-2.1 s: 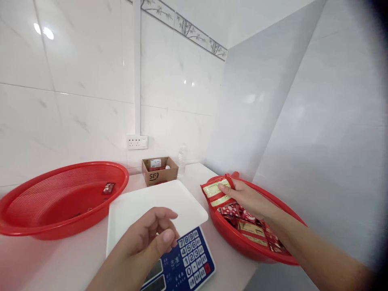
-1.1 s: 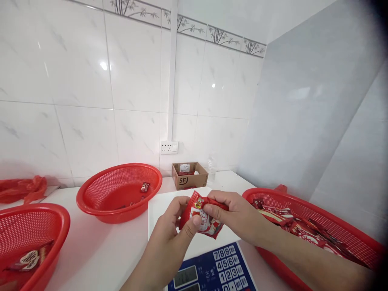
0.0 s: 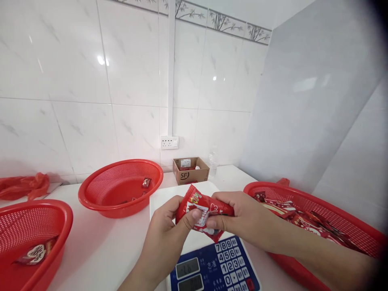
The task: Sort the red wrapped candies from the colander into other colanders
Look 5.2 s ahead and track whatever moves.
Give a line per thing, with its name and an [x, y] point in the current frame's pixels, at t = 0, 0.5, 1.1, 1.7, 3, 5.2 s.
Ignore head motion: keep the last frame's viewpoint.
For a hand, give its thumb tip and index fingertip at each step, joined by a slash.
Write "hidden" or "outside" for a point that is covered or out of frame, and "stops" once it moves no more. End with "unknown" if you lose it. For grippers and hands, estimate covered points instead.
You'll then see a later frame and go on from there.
large red square snack packet: [204, 213] [203, 210] [204, 204] [199, 203] [202, 199] [192, 209]
left hand: [202, 206]/[202, 211] [206, 205]/[206, 200] [211, 215]/[207, 203] [205, 208]/[202, 201] [207, 212]/[213, 210] unknown
right hand: [201, 222]/[208, 222] [201, 228]/[199, 219] [199, 215]/[196, 213] [201, 214]/[196, 210] [200, 205]/[198, 206] unknown

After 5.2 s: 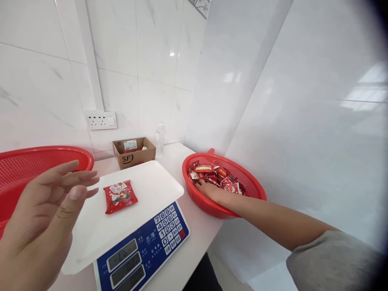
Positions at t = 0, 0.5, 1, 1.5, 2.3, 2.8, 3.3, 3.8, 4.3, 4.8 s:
large red square snack packet: [120, 196] [120, 196] [120, 196] [120, 196] [120, 196] [120, 196] [121, 185] [123, 186] [126, 183] [118, 189]
pale pink wrapped candy: hidden hidden hidden [196, 175] [113, 203] [93, 210] [103, 208] [112, 212] [115, 209] [115, 212]
small red candy with white label: hidden hidden [200, 177] [198, 162] [139, 172] [144, 192] [145, 197] [146, 202] [137, 200] [135, 203]

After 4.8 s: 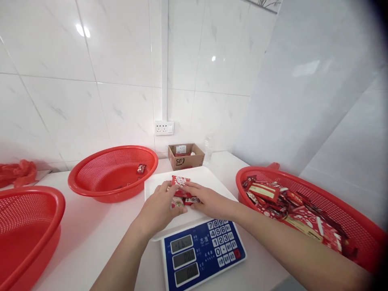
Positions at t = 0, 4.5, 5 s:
pale pink wrapped candy: [177, 203] [170, 184] [170, 184]
small red candy with white label: [192, 200] [202, 200] [202, 200]
dark red wrapped candy: hidden [221, 187] [189, 195]
left hand: [185, 206]/[182, 190] [206, 226]/[202, 223] [182, 181]/[185, 200]
right hand: [193, 205]/[178, 187] [221, 186]/[222, 193] [186, 202]/[187, 206]

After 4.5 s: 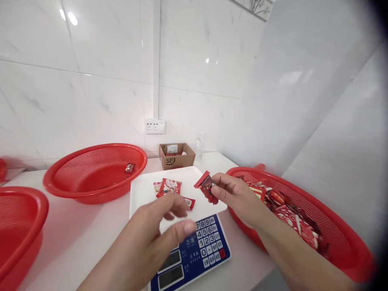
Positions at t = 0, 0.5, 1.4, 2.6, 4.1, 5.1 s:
pale pink wrapped candy: [158, 187] [158, 187] [158, 187] [158, 187] [158, 187] [160, 204]
small red candy with white label: [189, 203] [189, 203] [189, 203] [189, 203] [186, 192] [184, 192]
dark red wrapped candy: [207, 188] [172, 197] [176, 185] [182, 188] [176, 207] [177, 205]
left hand: [188, 229]/[185, 225] [166, 182]/[168, 202] [179, 188]/[180, 177] [183, 188]/[184, 189] [175, 203]/[180, 198] [160, 206]/[169, 186]
right hand: [206, 187]/[208, 194] [167, 205]/[170, 209] [185, 183]/[180, 179] [191, 177]/[191, 189] [190, 193]/[182, 195] [182, 198]/[181, 199]

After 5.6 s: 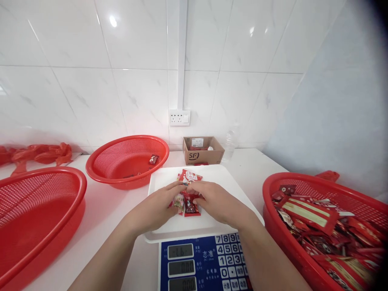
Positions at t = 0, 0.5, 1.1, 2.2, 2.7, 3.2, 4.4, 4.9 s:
pale pink wrapped candy: [178, 202] [178, 204] [176, 202] hidden [177, 200] [177, 200] hidden [150, 164]
dark red wrapped candy: [192, 205] [193, 207] [193, 207] [193, 207] [193, 207] [193, 207] [179, 197] [142, 161]
red plastic colander: [35, 218] [35, 218] [35, 218] [35, 218] [35, 218] hidden [93, 190] [93, 190]
left hand: [176, 205]/[194, 189] [183, 211]/[194, 192] [180, 210]/[193, 186] [188, 211]/[198, 197] [128, 205]/[131, 189] unknown
right hand: [197, 198]/[189, 201] [208, 195]/[193, 185] [200, 202]/[187, 183] [208, 193]/[197, 183] [255, 156]/[245, 158] [274, 162]/[258, 169] [234, 170]/[222, 170] [232, 168]/[220, 172]

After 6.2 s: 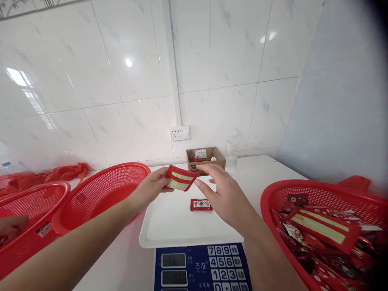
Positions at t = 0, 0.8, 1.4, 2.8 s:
large red square snack packet: [181, 179] [149, 173] hidden [127, 202]
small red candy with white label: [201, 205] [201, 205] [201, 205] [172, 202]
left hand: [171, 179]/[180, 174] [152, 176]/[153, 174] [156, 195]/[157, 183] [174, 201]/[174, 203]
right hand: [197, 179]/[194, 168] [188, 186]/[186, 188] [192, 183]/[189, 185] [185, 189]/[192, 204]

